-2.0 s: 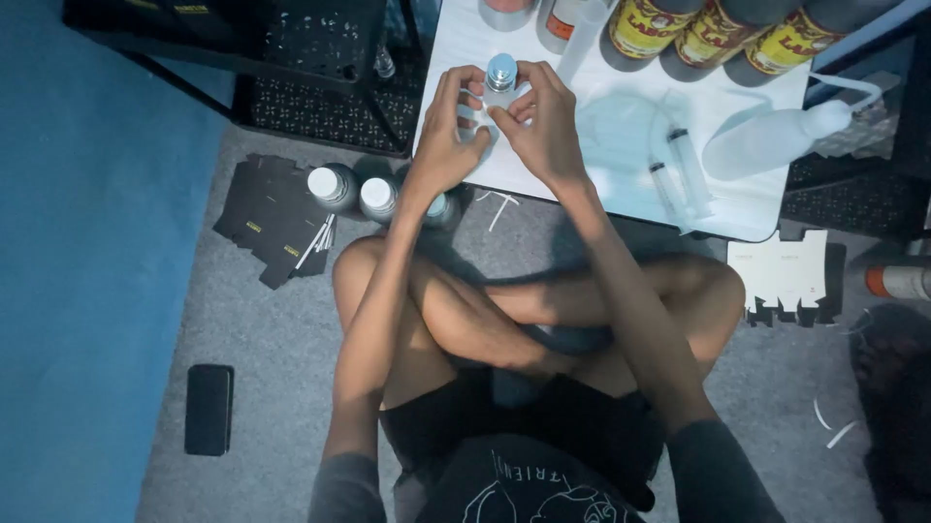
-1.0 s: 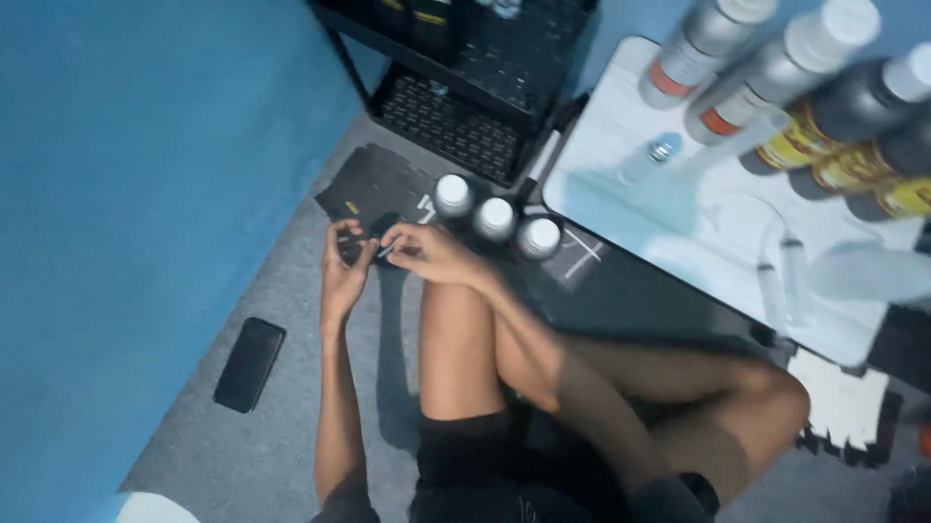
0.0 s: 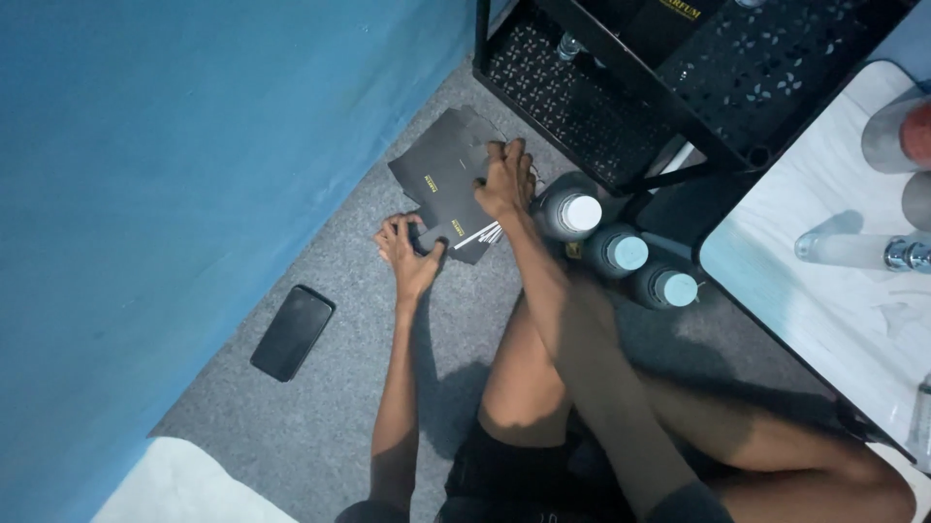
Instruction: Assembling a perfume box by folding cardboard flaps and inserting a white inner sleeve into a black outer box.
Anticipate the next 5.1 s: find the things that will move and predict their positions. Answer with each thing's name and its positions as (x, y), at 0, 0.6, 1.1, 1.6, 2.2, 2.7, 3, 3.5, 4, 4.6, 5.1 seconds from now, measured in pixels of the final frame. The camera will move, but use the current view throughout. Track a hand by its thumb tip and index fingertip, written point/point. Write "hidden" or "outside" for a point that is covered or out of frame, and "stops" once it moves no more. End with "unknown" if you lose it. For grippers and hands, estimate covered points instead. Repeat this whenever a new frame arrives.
black cardboard perfume box with white inside: (452, 182) (418, 204) (624, 343) (822, 469) (896, 482) outside outside outside outside outside outside
left hand: (444, 242)/(422, 221) (418, 233)/(384, 221) (467, 319)/(523, 273) (668, 385)/(657, 419) (706, 426)/(715, 352) (781, 449)/(770, 371) (798, 452)/(780, 390) (817, 484)/(820, 431) (832, 479)/(841, 461) (857, 495)/(866, 498) (854, 519)/(871, 516)
right hand: (478, 180)/(491, 151) (444, 193)/(445, 184) (592, 424)/(588, 428) (917, 444)/(861, 394) (832, 466)/outside (851, 478)/outside (852, 497)/outside outside outside (917, 520)/outside (901, 509)/outside

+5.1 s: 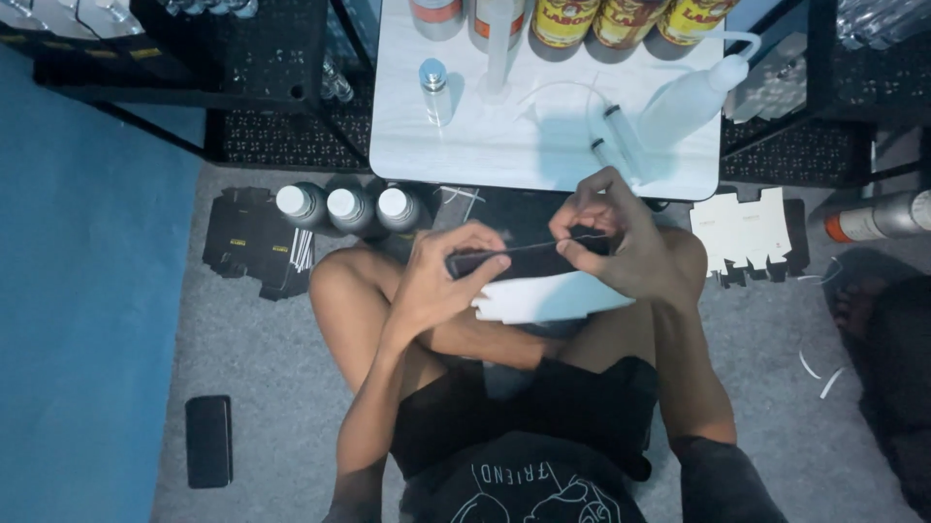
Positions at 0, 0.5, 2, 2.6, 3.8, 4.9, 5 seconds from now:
black cardboard perfume box with white inside: (541, 276) (511, 263) (552, 262) (560, 266) (549, 252) (556, 238) (556, 236)
left hand: (502, 264)/(504, 254) (475, 240)/(477, 238) (523, 238)/(525, 239) (545, 253)/(545, 231) (521, 226)/(527, 221) (531, 256)/(520, 195) (526, 250)/(516, 186)
right hand: (563, 245)/(584, 207) (554, 300)/(573, 262) (593, 237)/(600, 189) (586, 228)/(622, 178) (598, 207)/(637, 164) (607, 185)/(644, 147) (612, 182)/(645, 145)

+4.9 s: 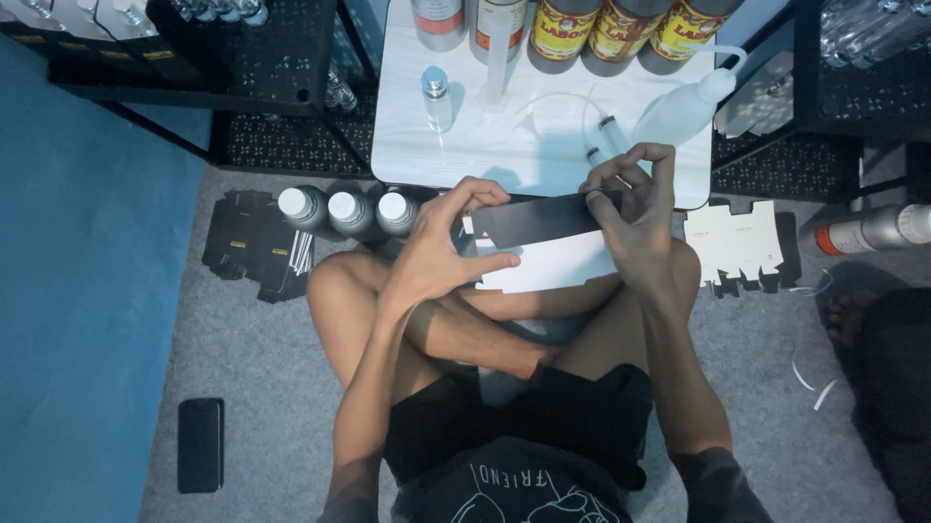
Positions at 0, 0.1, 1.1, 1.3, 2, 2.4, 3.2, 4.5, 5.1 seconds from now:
black cardboard perfume box with white inside: (544, 244) (544, 242) (528, 227) (519, 222) (521, 200) (525, 206) (547, 221) (545, 249) (544, 256)
left hand: (520, 260)/(509, 202) (515, 255)/(505, 193) (492, 230)/(479, 189) (477, 225)/(462, 188) (475, 191)/(462, 163) (478, 200)/(461, 172) (510, 210)/(494, 192) (506, 237)/(490, 238) (492, 285)/(526, 194)
right hand: (594, 194)/(628, 158) (599, 191)/(629, 156) (579, 210)/(633, 144) (655, 216)/(628, 176) (506, 324)/(511, 303) (630, 212)/(634, 196) (596, 219)/(586, 177) (609, 214)/(589, 223) (601, 240)/(579, 243)

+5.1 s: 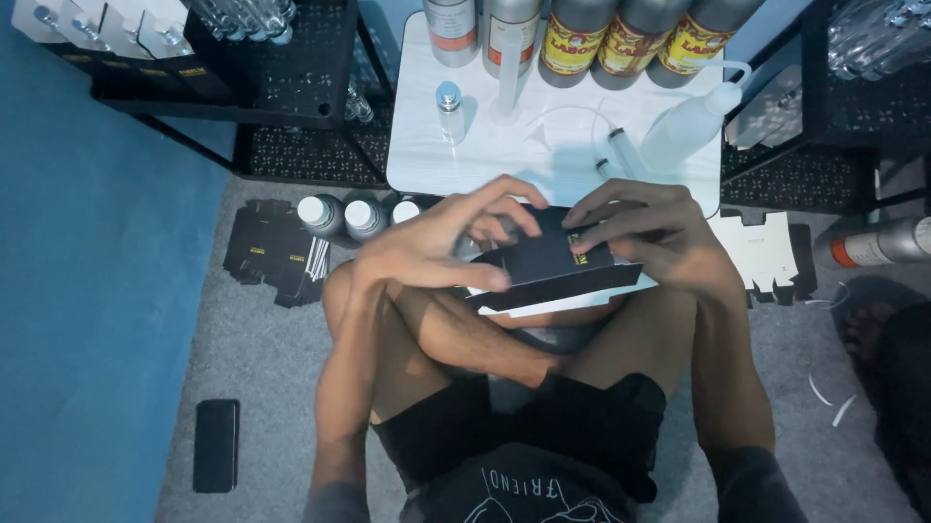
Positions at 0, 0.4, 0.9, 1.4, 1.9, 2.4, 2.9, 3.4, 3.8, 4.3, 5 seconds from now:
black cardboard perfume box with white inside: (556, 261) (559, 259) (557, 250) (553, 246) (552, 255) (554, 274) (549, 279) (550, 275) (554, 268) (559, 270) (552, 265)
left hand: (505, 287)/(539, 201) (531, 287)/(541, 240) (529, 278)/(538, 235) (536, 266)/(535, 237) (543, 238)/(527, 243) (556, 251)/(534, 252) (545, 246)/(528, 262) (540, 249)/(511, 267) (538, 242)/(518, 258) (553, 282)/(527, 258) (520, 250)/(521, 238)
right hand: (612, 247)/(591, 250) (620, 230)/(582, 179) (598, 240)/(589, 180) (590, 231)/(583, 175) (590, 237)/(590, 182) (576, 231)/(613, 201) (576, 229)/(608, 202) (583, 234)/(619, 205) (590, 230)/(626, 202) (590, 237)/(627, 203) (599, 228)/(636, 196)

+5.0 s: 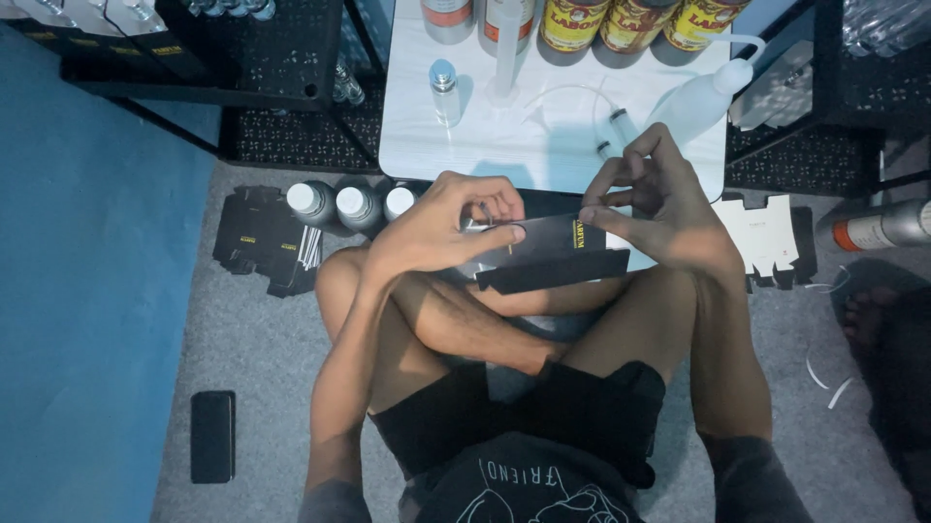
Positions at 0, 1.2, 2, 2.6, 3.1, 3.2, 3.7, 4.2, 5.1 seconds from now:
black cardboard perfume box with white inside: (550, 250) (553, 262) (556, 239) (560, 218) (550, 230) (554, 245) (552, 270) (558, 275) (564, 199)
left hand: (516, 235)/(518, 223) (528, 233)/(534, 230) (514, 216)/(523, 212) (530, 268)/(510, 158) (521, 246)/(489, 183) (525, 240)/(488, 201) (517, 248)/(507, 218) (519, 222)/(514, 219) (526, 245)/(483, 169)
right hand: (598, 211)/(637, 176) (580, 213)/(616, 171) (602, 198)/(648, 156) (610, 165)/(636, 144) (579, 240)/(596, 173) (578, 235)/(594, 176) (587, 231)/(594, 191) (596, 230)/(612, 193) (635, 174)/(608, 176)

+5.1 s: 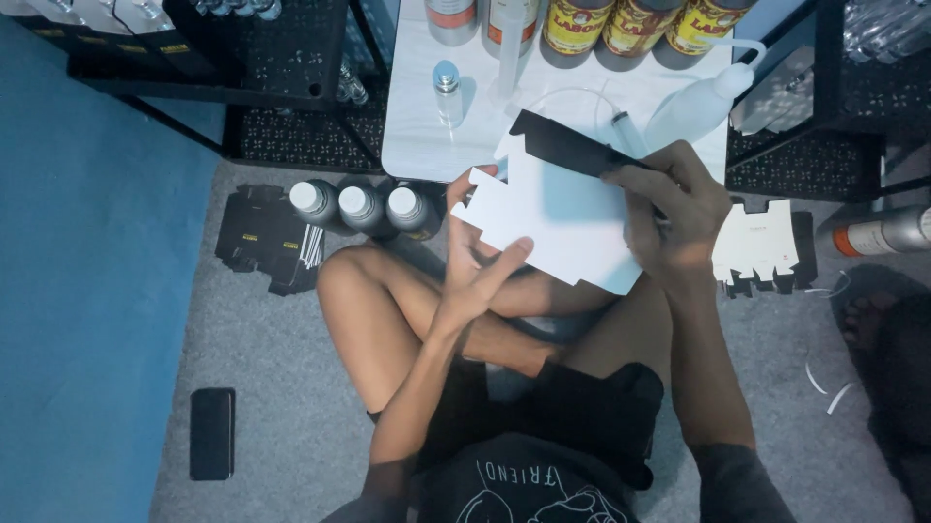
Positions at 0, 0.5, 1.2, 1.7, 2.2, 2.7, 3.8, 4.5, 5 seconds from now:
black cardboard perfume box with white inside: (564, 200) (540, 190) (535, 188) (537, 177) (538, 172) (552, 172) (542, 182) (532, 181) (527, 174)
left hand: (527, 246)/(484, 171) (533, 210)/(475, 170) (524, 203)/(482, 154) (524, 194)/(493, 158) (532, 193)/(507, 155) (519, 199)/(515, 152) (523, 177)/(509, 141) (514, 167)/(484, 145) (515, 169)/(481, 148)
right hand: (635, 176)/(609, 178) (595, 186)/(627, 172) (579, 181)/(580, 159) (566, 185)/(575, 172) (559, 187)/(569, 178) (566, 180)/(586, 161) (607, 175)/(568, 162) (557, 246)/(565, 190) (546, 234)/(588, 164)

